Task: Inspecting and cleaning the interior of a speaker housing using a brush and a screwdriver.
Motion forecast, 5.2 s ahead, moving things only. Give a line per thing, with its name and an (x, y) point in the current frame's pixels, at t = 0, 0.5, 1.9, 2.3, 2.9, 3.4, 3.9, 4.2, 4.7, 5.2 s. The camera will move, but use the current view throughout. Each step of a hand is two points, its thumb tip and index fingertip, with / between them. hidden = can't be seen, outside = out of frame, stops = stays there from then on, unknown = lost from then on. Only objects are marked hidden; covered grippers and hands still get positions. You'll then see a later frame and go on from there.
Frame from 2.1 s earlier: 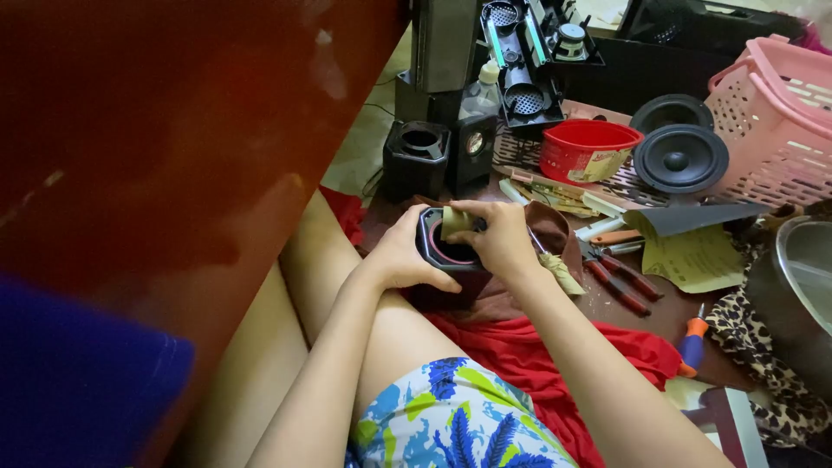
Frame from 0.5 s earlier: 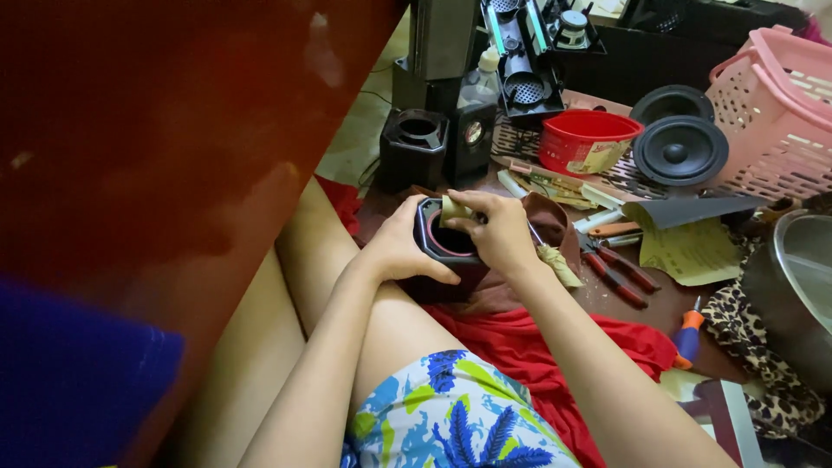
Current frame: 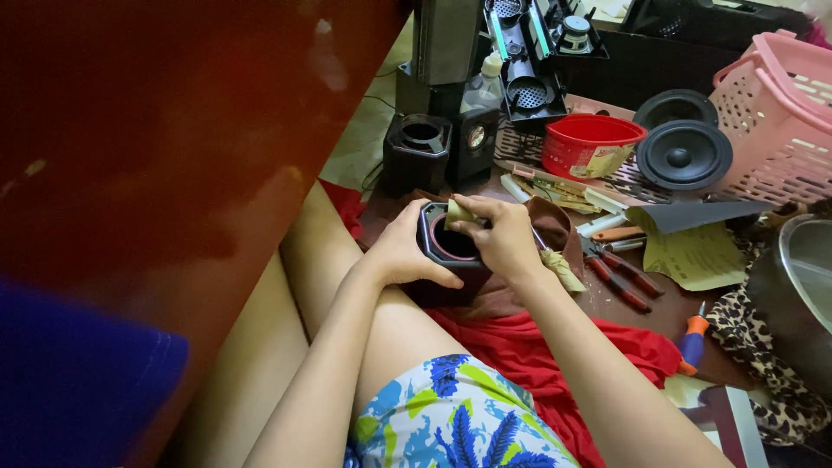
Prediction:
black speaker housing with red ring: (449, 246) (449, 245) (474, 261) (471, 247) (463, 250) (463, 248) (456, 248) (469, 246) (468, 244) (476, 245)
small piece of sandpaper: (458, 213) (457, 212) hidden hidden hidden hidden hidden (490, 194) (481, 275) (464, 258)
left hand: (455, 289)/(439, 215) (455, 287)/(437, 215) (446, 307)/(461, 216) (449, 291)/(465, 195) (443, 295)/(462, 198) (443, 293)/(460, 198) (444, 292)/(458, 195) (453, 295)/(457, 201) (471, 298)/(459, 215) (461, 304)/(451, 219)
right hand: (451, 228)/(451, 197) (448, 226)/(447, 193) (559, 224)/(520, 215) (563, 211)/(532, 190) (488, 277)/(467, 283) (483, 273)/(470, 277) (472, 257)/(467, 264) (506, 204)/(508, 195) (476, 262)/(483, 251) (456, 268)/(455, 256)

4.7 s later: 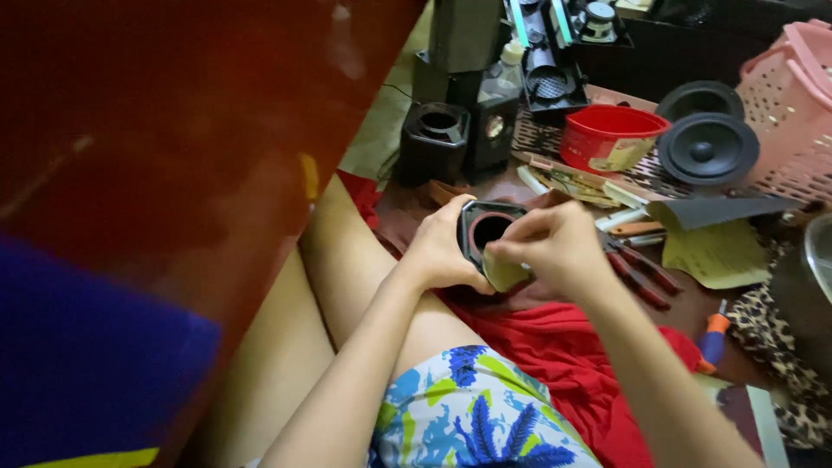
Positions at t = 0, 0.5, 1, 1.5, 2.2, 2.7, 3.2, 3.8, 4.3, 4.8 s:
black speaker housing with red ring: (489, 237) (497, 238) (493, 241) (496, 243) (532, 222) (517, 229) (509, 232) stops
small piece of sandpaper: (502, 268) (485, 250) (497, 249) (499, 254) (539, 236) (519, 241) (504, 243) (503, 246) (503, 248) (499, 242)
left hand: (491, 291)/(481, 207) (480, 297)/(471, 212) (384, 235)/(375, 211) (404, 268)/(410, 253) (437, 256)/(430, 237) (371, 211)/(366, 207) (374, 226)/(369, 215) (388, 232)/(388, 203) (464, 287)/(490, 188) (478, 284)/(496, 184)
right hand: (497, 255)/(504, 245) (477, 260)/(476, 248) (462, 271)/(483, 246) (464, 275)/(484, 248) (499, 247)/(526, 223) (484, 256)/(508, 229) (474, 255)/(499, 236) (473, 260)/(496, 235) (468, 270)/(496, 237) (473, 263)/(496, 232)

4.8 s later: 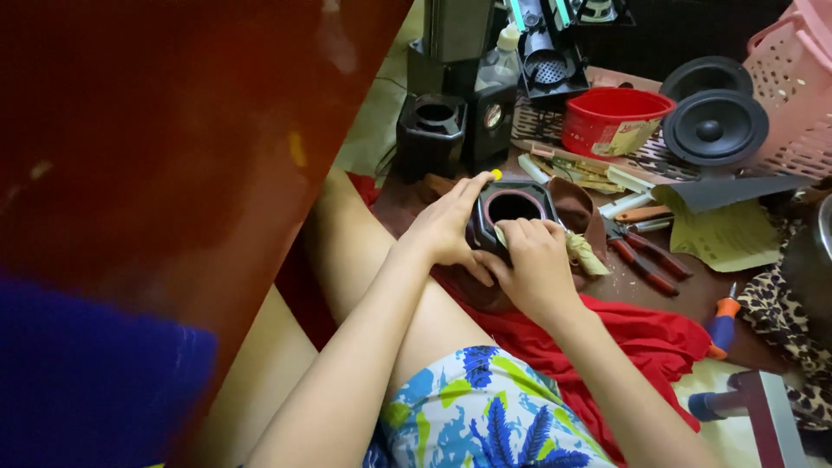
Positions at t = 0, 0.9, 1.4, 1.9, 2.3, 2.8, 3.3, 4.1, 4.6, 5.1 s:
black speaker housing with red ring: (511, 218) (518, 230) (524, 238) (524, 231) (516, 225) (511, 230) stops
small piece of sandpaper: (501, 235) (557, 222) (558, 221) (558, 221) (558, 220) (551, 224) (558, 252) (549, 233) (545, 224) (556, 228)
left hand: (481, 280)/(495, 176) (517, 272)/(499, 183) (507, 287)/(512, 193) (519, 276)/(503, 195) (514, 265)/(488, 191) (512, 270)/(483, 194) stops
right hand: (475, 258)/(497, 226) (555, 232)/(561, 211) (572, 196)/(561, 198) (561, 200)/(552, 188) (558, 216)/(557, 203) (556, 225)/(551, 208) (578, 238)/(567, 246) (558, 232)/(552, 227) (544, 229)/(548, 218) (574, 226)/(564, 222)

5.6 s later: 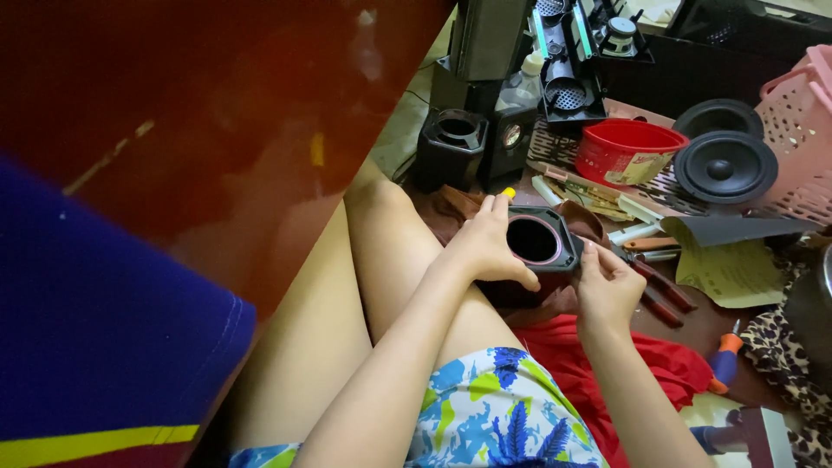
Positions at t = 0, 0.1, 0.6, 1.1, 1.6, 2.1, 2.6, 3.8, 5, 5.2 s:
small piece of sandpaper: (577, 246) (578, 249) (576, 251) (576, 262) (579, 258) (578, 256) (578, 258) (580, 258) (581, 269) (581, 266)
left hand: (531, 286)/(509, 208) (532, 286)/(510, 207) (527, 286)/(510, 207) (529, 285)/(510, 207) (527, 287)/(511, 209) (528, 287)/(510, 209) (527, 290)/(510, 210) (527, 288)/(509, 209) (521, 304)/(524, 222) (524, 303)/(521, 220)
right hand: (596, 246)/(589, 242) (591, 248)/(585, 244) (590, 250)/(583, 246) (586, 260)/(579, 256) (594, 255)/(587, 250) (594, 252)/(586, 249) (596, 251)/(589, 248) (597, 254)/(590, 249) (586, 267)/(583, 265) (595, 260)/(590, 258)

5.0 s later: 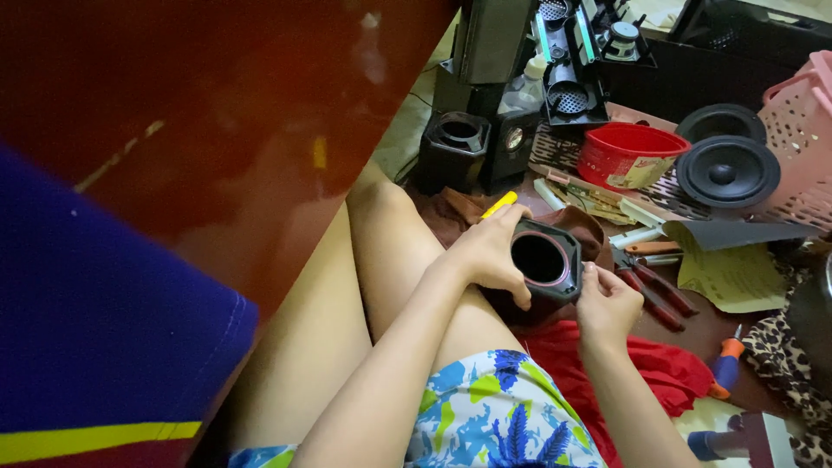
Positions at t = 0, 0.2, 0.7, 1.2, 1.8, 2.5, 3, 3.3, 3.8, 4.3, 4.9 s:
black speaker housing with red ring: (542, 265) (543, 264) (563, 257) (558, 257) (530, 251) stops
small piece of sandpaper: (584, 270) (584, 268) (590, 272) (598, 272) (570, 253) (563, 278) (562, 285) (561, 285) (557, 293) (559, 289) (568, 285)
left hand: (524, 306)/(528, 223) (527, 304)/(525, 221) (585, 285)/(526, 207) (576, 286)/(520, 212) (566, 269)/(495, 205) stops
right hand: (590, 269)/(586, 267) (599, 262)/(594, 260) (599, 269)/(599, 270) (622, 264)/(620, 271) (583, 257)/(581, 259) (569, 273)/(565, 270) (572, 280)/(569, 279) (569, 281)/(566, 284) (562, 292)/(561, 302) (567, 287)/(565, 298) (576, 282)/(573, 290)

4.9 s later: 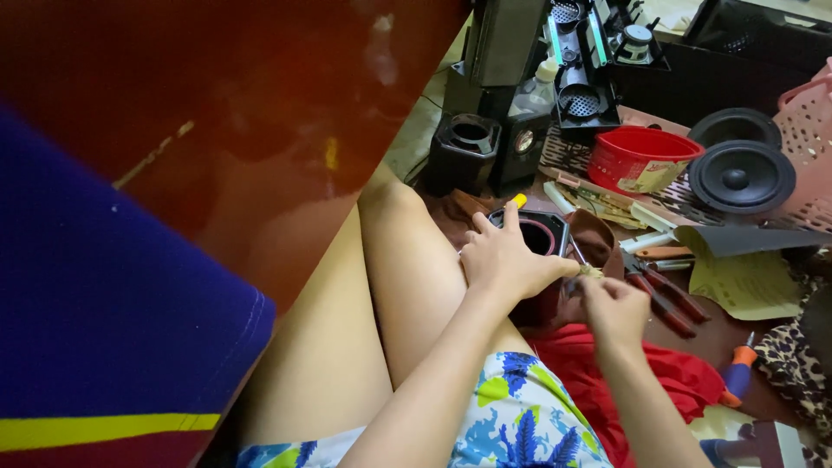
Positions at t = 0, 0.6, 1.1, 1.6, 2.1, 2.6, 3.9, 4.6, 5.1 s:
black speaker housing with red ring: (541, 248) (540, 252) (540, 252) (540, 251) (554, 249) (564, 265) (581, 284) stops
small piece of sandpaper: (576, 285) (572, 287) (580, 275) (577, 274) (599, 274) (600, 264) hidden hidden hidden
left hand: (579, 270)/(510, 204) (578, 272)/(508, 207) (575, 274)/(508, 207) (574, 272)/(508, 206) (576, 294)/(519, 200) (565, 308)/(537, 223) (549, 337)/(587, 231) (552, 334)/(587, 228) (553, 334)/(582, 238)
right hand: (584, 281)/(581, 290) (587, 274)/(585, 281) (592, 269)/(588, 276) (586, 266)/(580, 278) (611, 276)/(613, 276) (609, 258)/(592, 265) (569, 287)/(578, 297) (580, 286)/(583, 298) (566, 285)/(570, 284)

